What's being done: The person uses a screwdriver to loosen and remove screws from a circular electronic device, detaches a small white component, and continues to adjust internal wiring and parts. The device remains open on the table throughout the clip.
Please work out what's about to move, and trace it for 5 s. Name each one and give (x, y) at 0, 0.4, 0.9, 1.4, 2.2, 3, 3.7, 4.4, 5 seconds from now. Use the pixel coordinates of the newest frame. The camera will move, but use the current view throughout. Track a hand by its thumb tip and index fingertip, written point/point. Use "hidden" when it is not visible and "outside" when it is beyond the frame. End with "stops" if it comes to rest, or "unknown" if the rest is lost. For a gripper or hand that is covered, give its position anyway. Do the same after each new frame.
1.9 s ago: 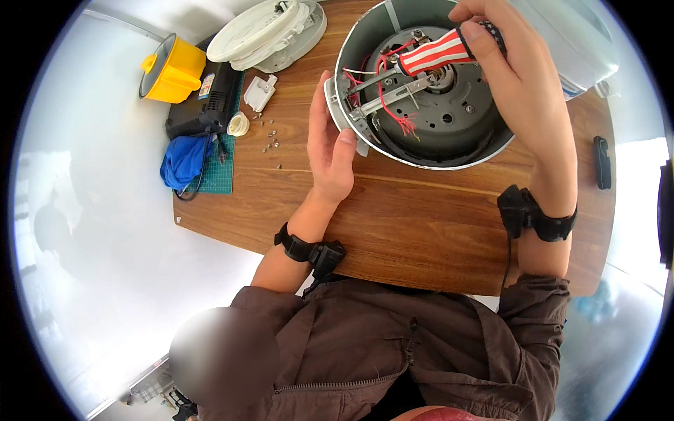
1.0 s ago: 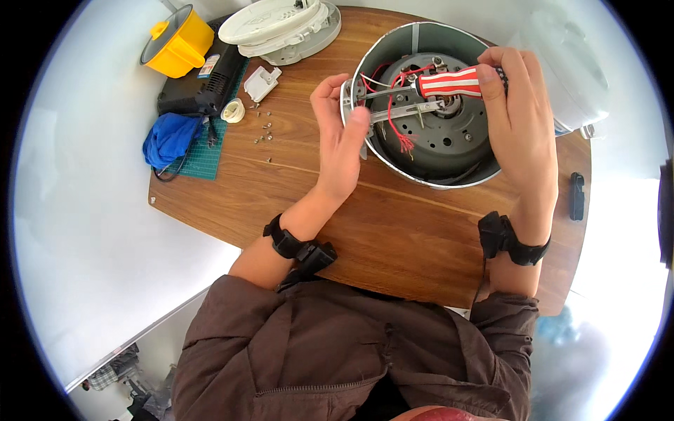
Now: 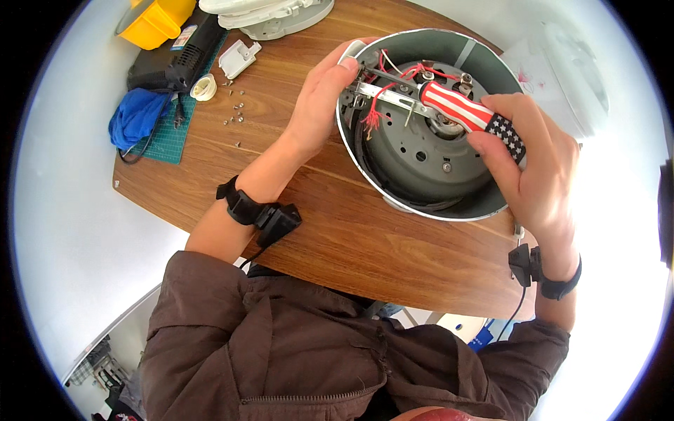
round rice cooker body: (434, 124) (437, 129) (439, 136) (444, 139) (444, 144) (442, 141) (446, 145) stops
stars-and-stripes screwdriver: (450, 105) (455, 106) (462, 107) (468, 118) (468, 117) (466, 116) (472, 106) (468, 119) (472, 113)
white control panel with wires: (351, 54) (354, 58) (362, 60) (368, 60) (372, 64) (367, 61) (369, 64) stops
left hand: (356, 59)/(380, 46) (362, 66)/(383, 48) (369, 68)/(395, 48) (371, 68)/(398, 50) (375, 74)/(402, 56) (373, 71)/(398, 55) (374, 72)/(404, 58) stops
right hand: (474, 135)/(489, 106) (491, 152)/(492, 109) (490, 144)/(513, 90) (485, 166)/(520, 111) (488, 158)/(515, 95) (489, 160)/(511, 107) (495, 164)/(516, 87) (487, 169)/(510, 96) (510, 154)/(518, 96)

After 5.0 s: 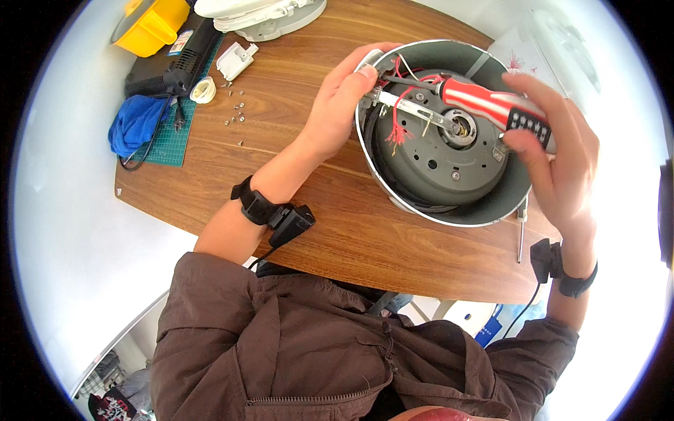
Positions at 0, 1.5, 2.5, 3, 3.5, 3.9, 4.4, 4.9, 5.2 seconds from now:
round rice cooker body: (447, 134) (446, 135) (450, 139) (451, 138) (449, 140) (451, 140) (453, 139) (454, 144) (453, 146)
stars-and-stripes screwdriver: (470, 99) (465, 118) (469, 129) (474, 126) (473, 126) (475, 123) (477, 120) (474, 130) (472, 135)
white control panel with wires: (369, 60) (370, 60) (374, 67) (375, 64) (375, 67) (377, 66) stops
left hand: (374, 67)/(400, 52) (376, 69)/(402, 52) (380, 73)/(405, 55) (380, 72)/(405, 52) (381, 76)/(407, 53) (383, 74)/(406, 51) (382, 74)/(408, 53) (387, 77)/(414, 56) (389, 74)/(414, 59)
right hand: (508, 137)/(513, 80) (486, 169)/(507, 102) (507, 180)/(503, 148) (510, 172)/(517, 140) (510, 171)/(519, 139) (511, 159)/(521, 120) (503, 158)/(512, 115) (491, 163)/(514, 133) (494, 170)/(506, 141)

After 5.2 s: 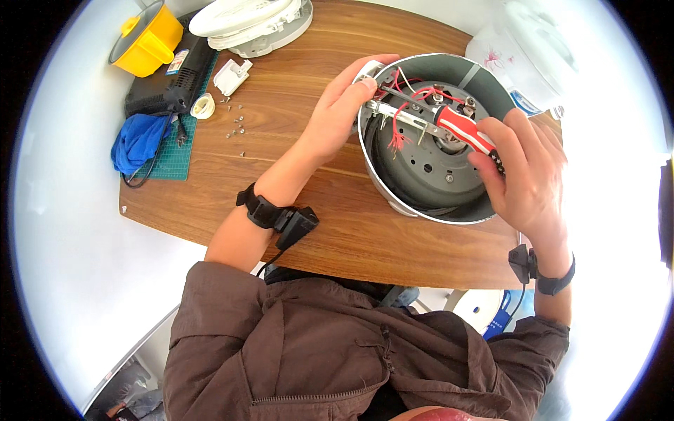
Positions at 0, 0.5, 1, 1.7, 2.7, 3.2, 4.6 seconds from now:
round rice cooker body: (440, 139) (441, 141) (444, 142) (441, 142) (443, 144) (452, 149) (464, 149)
stars-and-stripes screwdriver: (455, 125) (453, 124) (456, 127) (458, 124) (466, 129) (452, 129) (556, 145)
white control panel with wires: (366, 72) (359, 99) (362, 101) (356, 101) (358, 105) (369, 111) (341, 94)
left hand: (374, 79)/(396, 62) (363, 65)/(392, 75) (364, 67)/(391, 82) (356, 68)/(387, 78) (353, 78)/(387, 66) (361, 80)/(397, 73) (321, 64)/(349, 55)
right hand: (479, 155)/(486, 126) (471, 157)/(485, 122) (474, 146)/(497, 117) (488, 163)/(490, 126) (483, 161)/(491, 112) (473, 162)/(477, 136) (566, 185)/(573, 171)

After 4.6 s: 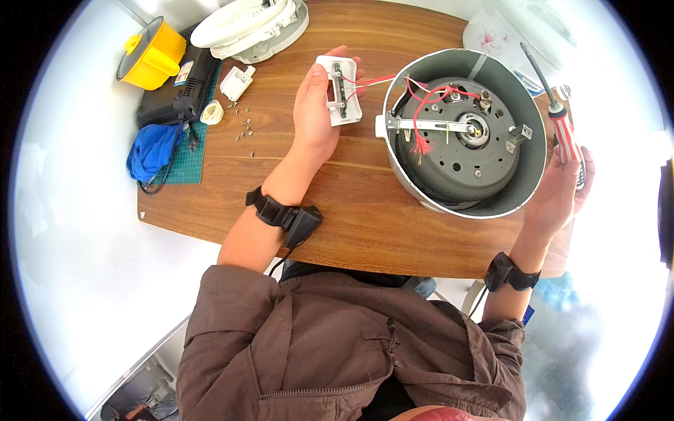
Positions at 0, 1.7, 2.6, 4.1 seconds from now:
stars-and-stripes screwdriver: (560, 122) (512, 58) (481, 40) (481, 40)
white control panel with wires: (340, 89) (364, 109) (369, 112) (372, 111)
left hand: (317, 63)/(344, 52) (377, 96)/(383, 73) (378, 96)/(389, 76) (375, 90)/(393, 79)

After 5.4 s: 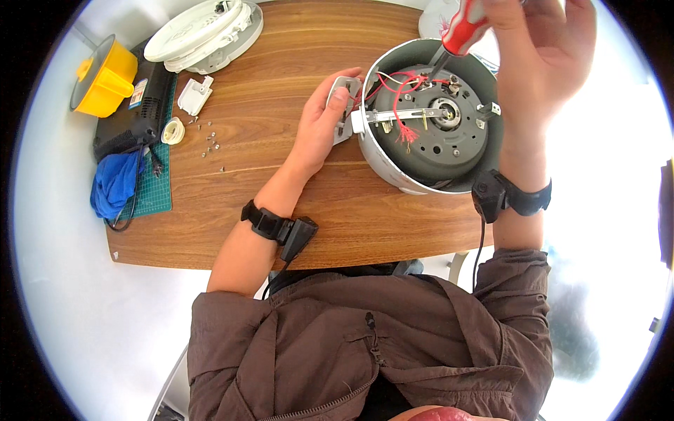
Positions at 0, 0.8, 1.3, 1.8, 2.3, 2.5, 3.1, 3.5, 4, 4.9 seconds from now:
stars-and-stripes screwdriver: (463, 29) (466, 31) (468, 33) (473, 33) (466, 30) (476, 35) (474, 30) (495, 39) (470, 64) (463, 74)
left hand: (345, 86)/(360, 73) (337, 82)/(360, 73) (334, 81)/(360, 71) stops

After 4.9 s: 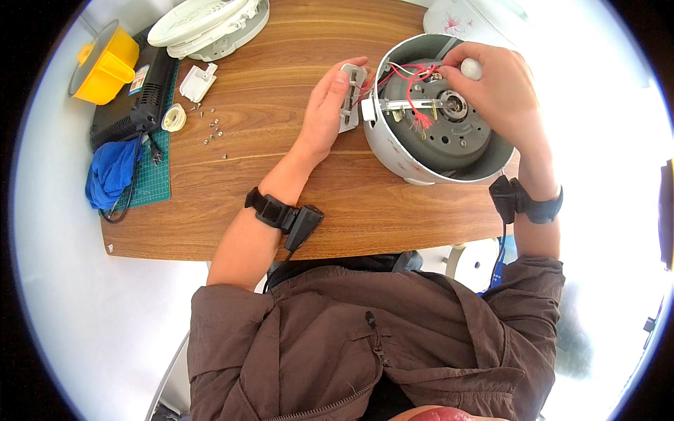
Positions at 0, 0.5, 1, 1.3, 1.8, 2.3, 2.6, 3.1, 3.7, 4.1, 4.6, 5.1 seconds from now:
stars-and-stripes screwdriver: (471, 69) (470, 82) (476, 96) (478, 91) (476, 103) (490, 107) (509, 131) (315, 202) (318, 147) (388, 192) (421, 209) (448, 252)
white control panel with wires: (351, 97) (336, 91) (332, 89) (332, 84) (336, 77) (280, 74) (240, 79) (169, 122) (225, 80) (261, 57) (296, 20) (338, 19)
left hand: (342, 70)/(366, 64) (321, 63)/(345, 54) (318, 62)/(339, 54) (351, 75)/(346, 56) (355, 83)/(349, 58) (282, 50)/(285, 39) (205, 62)/(243, 42) (136, 124)/(161, 93) (205, 58)/(223, 56) (252, 51)/(262, 42) (287, 23)/(275, 8) (345, 42)/(350, 17)
right hand: (449, 66)/(451, 65) (448, 76)/(447, 70) (450, 91)/(446, 86) (451, 86)/(450, 83) (451, 101)/(454, 97) (464, 99)/(465, 93) (480, 117)/(483, 111) (290, 201)/(293, 195) (245, 140)/(247, 137) (294, 194)/(304, 191) (344, 226)/(343, 219) (421, 231)/(434, 225)

